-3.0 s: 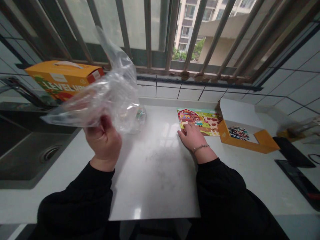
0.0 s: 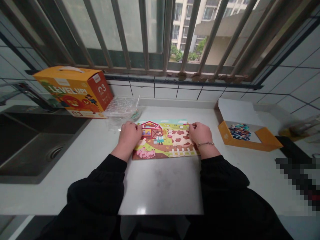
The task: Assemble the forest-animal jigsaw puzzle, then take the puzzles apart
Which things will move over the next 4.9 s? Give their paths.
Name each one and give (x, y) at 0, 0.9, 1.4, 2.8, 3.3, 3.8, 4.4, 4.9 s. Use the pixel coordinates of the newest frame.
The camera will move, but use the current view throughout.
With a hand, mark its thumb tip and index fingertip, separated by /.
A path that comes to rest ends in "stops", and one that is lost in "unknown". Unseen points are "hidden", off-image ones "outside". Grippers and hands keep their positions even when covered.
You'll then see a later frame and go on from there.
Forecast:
left hand: (140, 126)/(139, 130) (150, 130)/(149, 130) (149, 130)/(148, 127) (163, 134)/(160, 129) (161, 129)/(157, 126) unknown
right hand: (190, 126)/(191, 128) (189, 128)/(189, 131) (184, 130)/(187, 128) (167, 131)/(168, 131) (163, 136)/(164, 135) (171, 129)/(173, 131) (172, 126)/(176, 123) (172, 130)/(173, 126)

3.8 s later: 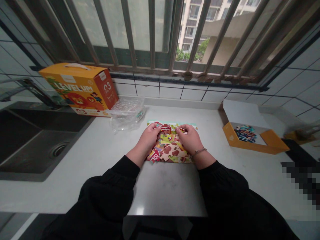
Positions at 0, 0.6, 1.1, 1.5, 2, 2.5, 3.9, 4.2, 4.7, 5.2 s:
bunch of loose jigsaw pieces: (169, 131) (174, 130) (172, 129) (173, 126) (172, 128) (172, 127) (176, 124) (171, 130) (174, 137) (170, 141)
right hand: (176, 129)/(178, 131) (178, 126)/(181, 123) (177, 130)/(178, 126) (179, 126)/(180, 124) (180, 127)/(182, 126) (175, 127)/(178, 128) (182, 124)/(185, 122) (173, 131)/(176, 126) (178, 135)/(178, 133) (174, 144)/(176, 142)

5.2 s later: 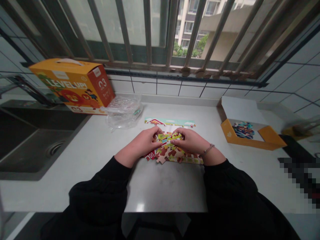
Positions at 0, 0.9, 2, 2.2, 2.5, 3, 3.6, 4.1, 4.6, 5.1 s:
bunch of loose jigsaw pieces: (167, 138) (171, 130) (172, 131) (174, 129) (173, 128) (173, 131) (173, 132) (170, 132) (187, 121) (177, 128)
left hand: (161, 144)/(163, 138) (166, 136)/(165, 135) (161, 129)/(159, 127) (159, 128)/(158, 123) (158, 126)/(155, 123) (162, 144)/(160, 129) (152, 151)/(150, 144) (163, 127)/(165, 128) (179, 164)/(180, 147) (160, 134)/(160, 134)
right hand: (171, 141)/(173, 139) (175, 127)/(176, 124) (171, 132)/(173, 129) (176, 128)/(176, 125) (177, 127)/(176, 124) (170, 133)/(172, 129) (170, 135)/(171, 130) (168, 134)/(166, 128) (186, 118)/(185, 120) (174, 131)/(174, 127)

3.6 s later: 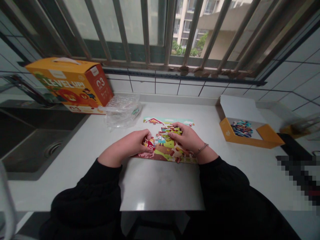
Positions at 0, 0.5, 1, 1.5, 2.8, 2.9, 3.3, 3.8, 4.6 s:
bunch of loose jigsaw pieces: (171, 131) (168, 131) (185, 119) (176, 127) (167, 136) (168, 134) (196, 123) (193, 124) (190, 124)
left hand: (150, 150)/(148, 143) (162, 126)/(164, 127) (178, 163)/(178, 146) (158, 133)/(158, 133) (161, 124)/(163, 124) (160, 124)/(162, 124) (148, 120)/(148, 119) (148, 121)/(148, 118) (147, 118)/(146, 115)
right hand: (168, 134)/(170, 129) (166, 133)/(165, 127) (184, 117)/(184, 119) (173, 130)/(172, 126) (160, 141)/(160, 133) (160, 139)/(162, 133) (191, 117)/(194, 123) (188, 116)/(191, 124) (186, 116)/(188, 122)

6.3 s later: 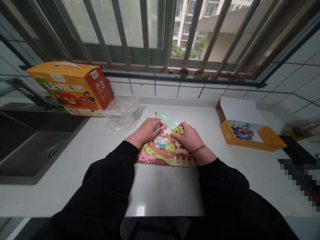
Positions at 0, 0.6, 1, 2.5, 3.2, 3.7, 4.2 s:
farm picture jigsaw puzzle: (167, 147) (166, 149) (166, 153) stops
left hand: (161, 129)/(163, 127) (157, 125)/(155, 119) (162, 129)/(163, 123) (160, 126)/(157, 123) (164, 128)/(166, 127) (165, 124)/(166, 121) (163, 144)/(158, 132)
right hand: (171, 134)/(177, 130) (170, 134)/(176, 127) (170, 135)/(175, 129) (167, 138)/(171, 126) (168, 137)/(175, 127) (167, 135)/(173, 129) (168, 136)/(177, 133)

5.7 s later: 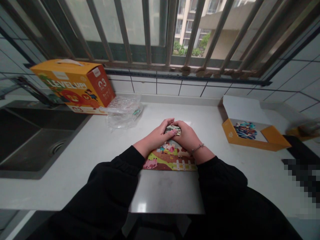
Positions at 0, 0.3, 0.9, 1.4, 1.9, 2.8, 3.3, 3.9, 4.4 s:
left hand: (175, 131)/(175, 120) (168, 121)/(171, 116) (169, 129)/(169, 129) (158, 118)/(157, 119) (170, 124)/(172, 124) (165, 144)/(161, 135) (165, 133)/(165, 128) (168, 154)/(167, 145) (163, 130)/(159, 130)
right hand: (170, 134)/(171, 127) (169, 137)/(171, 126) (170, 137)/(171, 128) (170, 137)/(172, 129) (168, 137)/(171, 125) (171, 135)/(173, 126) (166, 140)/(167, 126) (171, 132)/(177, 123) (169, 137)/(174, 125)

